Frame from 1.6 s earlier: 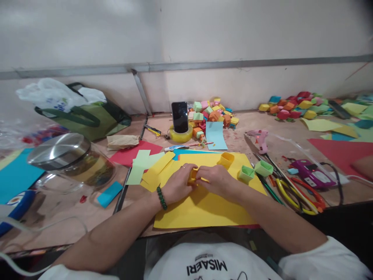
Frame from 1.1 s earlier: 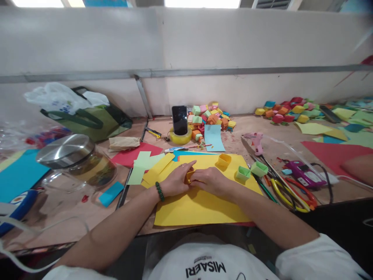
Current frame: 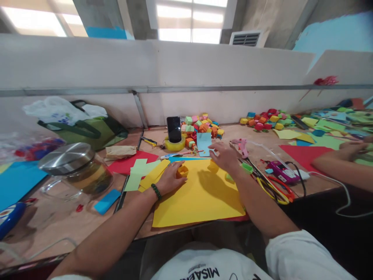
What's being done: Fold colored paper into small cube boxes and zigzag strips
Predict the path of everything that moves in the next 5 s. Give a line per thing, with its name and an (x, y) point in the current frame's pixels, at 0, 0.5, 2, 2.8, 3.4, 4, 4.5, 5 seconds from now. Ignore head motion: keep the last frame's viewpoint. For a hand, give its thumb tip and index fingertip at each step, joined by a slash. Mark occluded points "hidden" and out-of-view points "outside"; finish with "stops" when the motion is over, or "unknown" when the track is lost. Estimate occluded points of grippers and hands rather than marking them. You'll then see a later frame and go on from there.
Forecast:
small yellow paper box: (214, 165) (208, 158) (192, 185) (195, 187) (194, 184) stops
left hand: (185, 178)/(186, 163) (180, 166)/(182, 157) (193, 171)/(195, 183) (195, 175)/(199, 186) (192, 173)/(197, 183) stops
right hand: (208, 155)/(206, 152) (209, 152)/(207, 156) (195, 177)/(195, 180) (196, 182)/(195, 182) (196, 176)/(195, 180) stops

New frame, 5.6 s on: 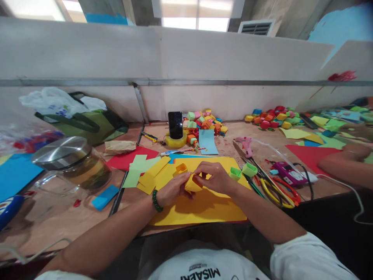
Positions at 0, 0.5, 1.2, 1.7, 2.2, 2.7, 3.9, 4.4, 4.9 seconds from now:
small yellow paper box: (194, 183) (194, 183) (194, 184) (194, 184) (194, 184) (210, 163) (209, 167) stops
light green paper strip: (145, 163) (145, 163) (145, 163) (145, 163) (145, 163) (145, 163) (145, 163) (145, 163) (153, 166)
light green paper strip: (135, 172) (135, 172) (135, 172) (135, 172) (135, 172) (135, 172) (135, 172) (142, 175) (151, 178)
yellow paper strip: (154, 171) (154, 171) (154, 171) (154, 171) (154, 171) (154, 171) (142, 168) (144, 165) (131, 171)
left hand: (194, 172)/(198, 181) (195, 174)/(200, 179) (194, 175)/(201, 180) (195, 174)/(202, 180) (195, 175)/(201, 181) (181, 163)/(183, 162) (135, 166)/(133, 167) (145, 171)/(143, 155) (150, 163)/(151, 169)
right hand: (196, 176)/(195, 179) (196, 176)/(196, 180) (196, 176)/(195, 180) (197, 177)/(195, 180) (197, 176)/(195, 180) (209, 161)/(208, 163) (205, 157)/(202, 158) stops

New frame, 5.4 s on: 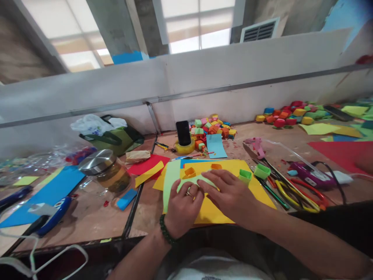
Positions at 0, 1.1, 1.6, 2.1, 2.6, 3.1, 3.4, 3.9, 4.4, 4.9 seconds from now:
light green paper strip: (191, 184) (211, 181) (210, 181) (209, 181) (208, 181) (209, 183) (211, 185) (213, 190) (214, 182) (211, 188)
light green paper strip: (171, 184) (172, 195) stops
left hand: (195, 193)/(202, 192) (200, 195)/(202, 200) (198, 189)/(196, 197) (197, 191)/(195, 189) (196, 190)/(196, 190) (202, 201)/(210, 196) (198, 204)/(207, 198) (203, 201)/(203, 192) (201, 195)/(210, 189) (202, 200)/(204, 205)
right hand: (208, 189)/(201, 186) (228, 195)/(224, 198) (225, 189)/(230, 194) (227, 190)/(226, 185) (226, 187)/(224, 181) (222, 187)/(218, 189) (227, 200)/(220, 201) (226, 195)/(223, 185) (231, 196)/(228, 200) (230, 203)/(227, 208)

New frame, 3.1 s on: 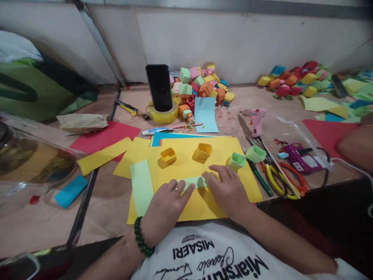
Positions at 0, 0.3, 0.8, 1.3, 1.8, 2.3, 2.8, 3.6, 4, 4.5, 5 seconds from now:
light green paper strip: (194, 183) (194, 182) (196, 186) (200, 188) (194, 191) (192, 188) (192, 188) (193, 188) (194, 190) stops
left hand: (180, 192)/(191, 184) (175, 198)/(188, 188) (182, 190)/(183, 178) (180, 193)/(193, 185) (181, 198)/(183, 199) (176, 194)/(171, 204) (175, 193)/(169, 203) (179, 202)/(193, 194) (160, 209)/(173, 202) (165, 208)/(179, 202) (156, 212)/(171, 204)
right hand: (208, 179)/(203, 179) (210, 190)/(202, 189) (210, 184)/(208, 172) (220, 196)/(215, 201) (215, 199)/(211, 202) (215, 193)/(213, 196) (217, 190)/(215, 196) (205, 201)/(198, 199) (232, 198)/(221, 202) (213, 202)/(202, 202) (204, 205)/(198, 174)

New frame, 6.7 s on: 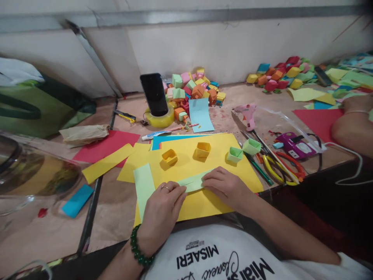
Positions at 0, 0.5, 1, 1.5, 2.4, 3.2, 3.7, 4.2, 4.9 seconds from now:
light green paper strip: (194, 183) (194, 180) (193, 180) (193, 181) (195, 180) (194, 179) (192, 180) (169, 170) (172, 157)
left hand: (183, 190)/(187, 191) (179, 186)/(181, 189) (176, 186)/(180, 180) (175, 187)/(180, 176) (178, 201)/(184, 197) (179, 181)/(180, 184) (180, 184)/(180, 174) (177, 169)/(182, 165) (176, 173)/(180, 172)
right hand: (208, 184)/(203, 187) (209, 175)/(205, 175) (210, 175)/(206, 170) (210, 175)/(205, 171) (227, 178)/(216, 182) (207, 172)/(205, 170) (208, 178)/(208, 178) (171, 140)/(176, 129) (172, 140)/(181, 120)

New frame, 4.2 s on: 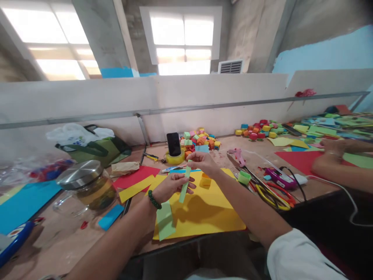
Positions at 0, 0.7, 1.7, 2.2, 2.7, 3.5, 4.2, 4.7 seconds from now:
light green paper strip: (185, 183) (187, 177) (175, 164) (176, 163) (174, 164) (190, 168) (189, 171) (189, 185)
left hand: (190, 180)/(193, 183) (189, 184)/(191, 190) (180, 178)/(180, 174) (181, 177)/(180, 175) (181, 176)/(181, 174) (183, 180)/(185, 184) (186, 183)/(184, 190) (180, 177)/(180, 187)
right hand: (188, 163)/(190, 159) (187, 165)/(192, 156) (180, 180)/(179, 182) (178, 177)/(183, 179) (178, 178)/(185, 172) (182, 176)/(186, 177) (180, 179)/(183, 180) (182, 183)/(177, 183)

